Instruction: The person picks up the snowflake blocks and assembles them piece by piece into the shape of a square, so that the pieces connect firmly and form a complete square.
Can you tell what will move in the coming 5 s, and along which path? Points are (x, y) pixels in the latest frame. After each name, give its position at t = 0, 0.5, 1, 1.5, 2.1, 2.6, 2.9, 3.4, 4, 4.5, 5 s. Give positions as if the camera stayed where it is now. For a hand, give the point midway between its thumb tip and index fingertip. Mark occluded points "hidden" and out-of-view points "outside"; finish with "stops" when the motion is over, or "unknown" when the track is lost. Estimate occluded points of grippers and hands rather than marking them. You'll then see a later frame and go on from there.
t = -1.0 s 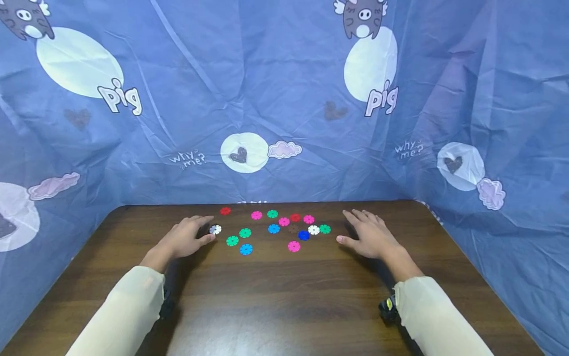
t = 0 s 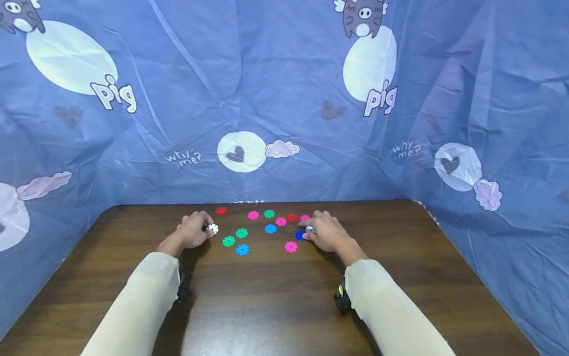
white snowflake block: (212, 228) (211, 228) (210, 227) (210, 228) (213, 221) (236, 227) (255, 250) (270, 280) (273, 276) stops
dark blue snowflake block: (300, 235) (300, 235) (300, 234) (301, 232) (301, 230) (300, 232) (300, 242) (289, 268) (286, 270) (283, 275) (283, 275)
left hand: (214, 227) (214, 225) (211, 224) (211, 225) (213, 218) (234, 226) (251, 248) (266, 277) (270, 274) stops
right hand: (298, 228) (298, 231) (297, 229) (297, 230) (298, 225) (296, 226) (295, 236) (287, 260) (283, 262) (279, 267) (279, 265)

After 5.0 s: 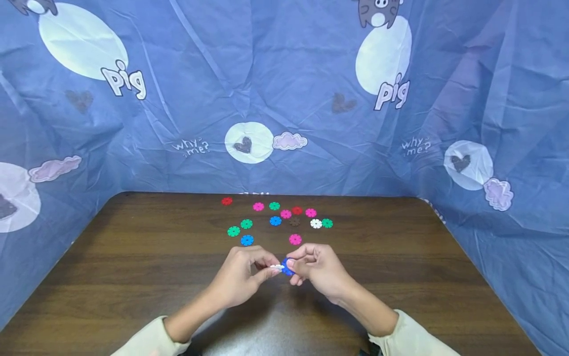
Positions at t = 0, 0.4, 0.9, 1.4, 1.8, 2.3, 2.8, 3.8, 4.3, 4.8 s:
white snowflake block: (277, 267) (278, 268) (276, 264) (256, 242) (250, 233) (245, 222) (242, 228) (254, 240) stops
dark blue snowflake block: (288, 267) (285, 269) (283, 266) (267, 243) (261, 233) (254, 223) (251, 229) (263, 242) stops
pink snowflake block: (295, 239) (295, 239) (295, 239) (295, 239) (295, 239) (294, 239) (297, 237) (280, 239) stops
left hand: (278, 265) (278, 267) (276, 262) (257, 242) (252, 232) (245, 223) (242, 228) (254, 239) (256, 239) (259, 237)
right hand: (284, 258) (282, 259) (281, 255) (290, 242) (293, 233) (290, 236) (293, 236) (275, 236) stops

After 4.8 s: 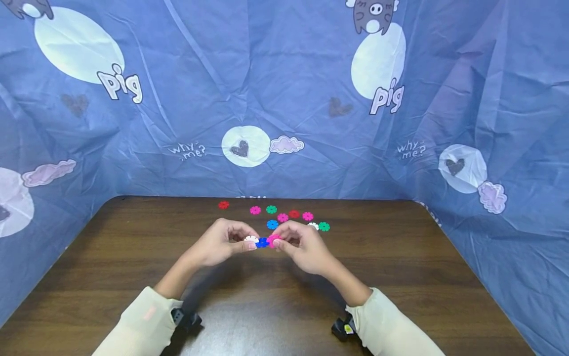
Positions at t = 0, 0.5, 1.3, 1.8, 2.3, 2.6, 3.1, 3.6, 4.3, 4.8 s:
white snowflake block: (252, 240) (252, 244) (255, 242) (257, 240) (269, 240) (275, 238) stops
dark blue snowflake block: (262, 242) (262, 247) (265, 246) (268, 242) (281, 240) (287, 238) stops
pink snowflake block: (273, 240) (273, 244) (274, 242) (279, 239) (290, 237) (296, 235) stops
light blue snowflake block: (243, 243) (243, 243) (243, 243) (243, 243) (243, 243) (243, 243) (246, 245) (246, 245) (249, 243) (260, 235)
left hand: (256, 240) (257, 244) (259, 243) (261, 240) (242, 237) (242, 238) (245, 243) (246, 242) (248, 240) (261, 230)
right hand: (271, 238) (271, 241) (272, 239) (273, 238) (285, 236) (290, 234) stops

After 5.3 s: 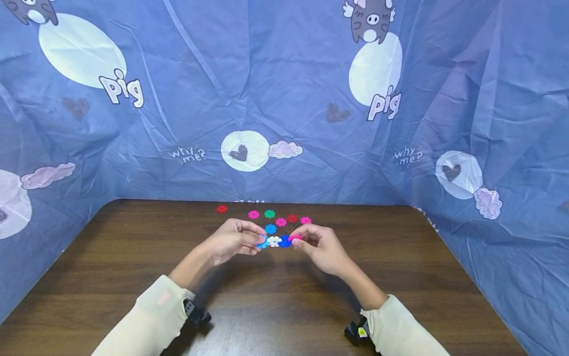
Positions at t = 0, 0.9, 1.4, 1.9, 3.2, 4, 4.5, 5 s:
white snowflake block: (274, 241) (286, 241) (285, 242) (283, 246) (285, 253) (293, 249) stops
dark blue snowflake block: (285, 241) (301, 240) (300, 244) (292, 252) (289, 264) (297, 259) stops
pink snowflake block: (295, 238) (309, 242) (307, 245) hidden (294, 274) (302, 269) stops
light blue snowflake block: (263, 242) (277, 244) (279, 247) (275, 249) (280, 243) (288, 239) stops
left hand: (264, 235) (276, 236) (277, 238) (275, 238) (275, 237) (241, 221) (231, 233) (229, 237)

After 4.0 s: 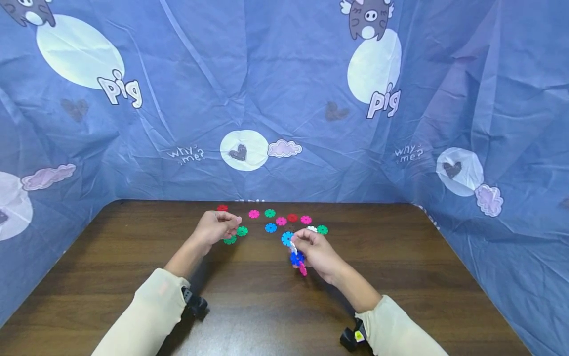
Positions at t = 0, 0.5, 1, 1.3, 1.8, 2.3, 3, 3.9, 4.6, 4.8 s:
light blue snowflake block: (287, 238) (286, 241) (286, 241) (286, 242) (285, 244) (283, 244) (283, 243) (282, 248) stops
green snowflake block: (230, 239) (230, 239) (230, 239) (231, 239) (256, 233) (273, 234) (276, 235) (275, 240) stops
left hand: (241, 220) (231, 232) (229, 237) (230, 236) (255, 231) (273, 234) (275, 231) (277, 238) (274, 240) (274, 242)
right hand: (289, 237) (287, 239) (287, 239) (287, 240) (286, 241) (285, 242) (286, 240) (282, 243) stops

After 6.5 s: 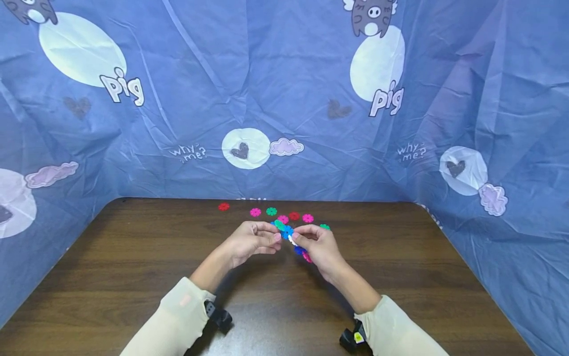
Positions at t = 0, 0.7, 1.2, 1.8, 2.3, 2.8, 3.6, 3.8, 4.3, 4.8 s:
white snowflake block: (293, 240) (281, 239) (266, 232) (254, 234) (253, 241) (254, 245) (254, 243) (255, 243) (262, 246) (264, 249)
dark blue snowflake block: (300, 250) (284, 248) (264, 240) (247, 243) (246, 250) (247, 254) (246, 252) (248, 252) (255, 256) (258, 257)
pink snowflake block: (308, 257) (288, 257) (263, 249) (243, 253) (242, 261) (244, 265) (243, 264) (244, 263) (252, 266) (255, 269)
light blue snowflake block: (287, 232) (276, 229) (268, 227) (257, 226) (256, 232) (257, 235) (255, 234) (256, 233) (263, 236) (265, 238)
green snowflake block: (279, 225) (273, 221) (267, 214) (261, 217) (260, 224) (261, 226) (261, 226) (261, 225) (268, 227) (271, 229)
green snowflake block: (325, 227) (325, 227) (325, 227) (325, 227) (325, 227) (324, 228) (327, 218) (317, 217) (283, 230) (277, 231)
left hand: (277, 233) (278, 227) (269, 218) (260, 218) (259, 222) (259, 224) (260, 224) (261, 223) (265, 226) (267, 228)
right hand: (289, 232) (287, 234) (290, 232) (311, 227) (325, 223) (321, 225) (322, 216) (312, 217) (282, 227) (277, 227)

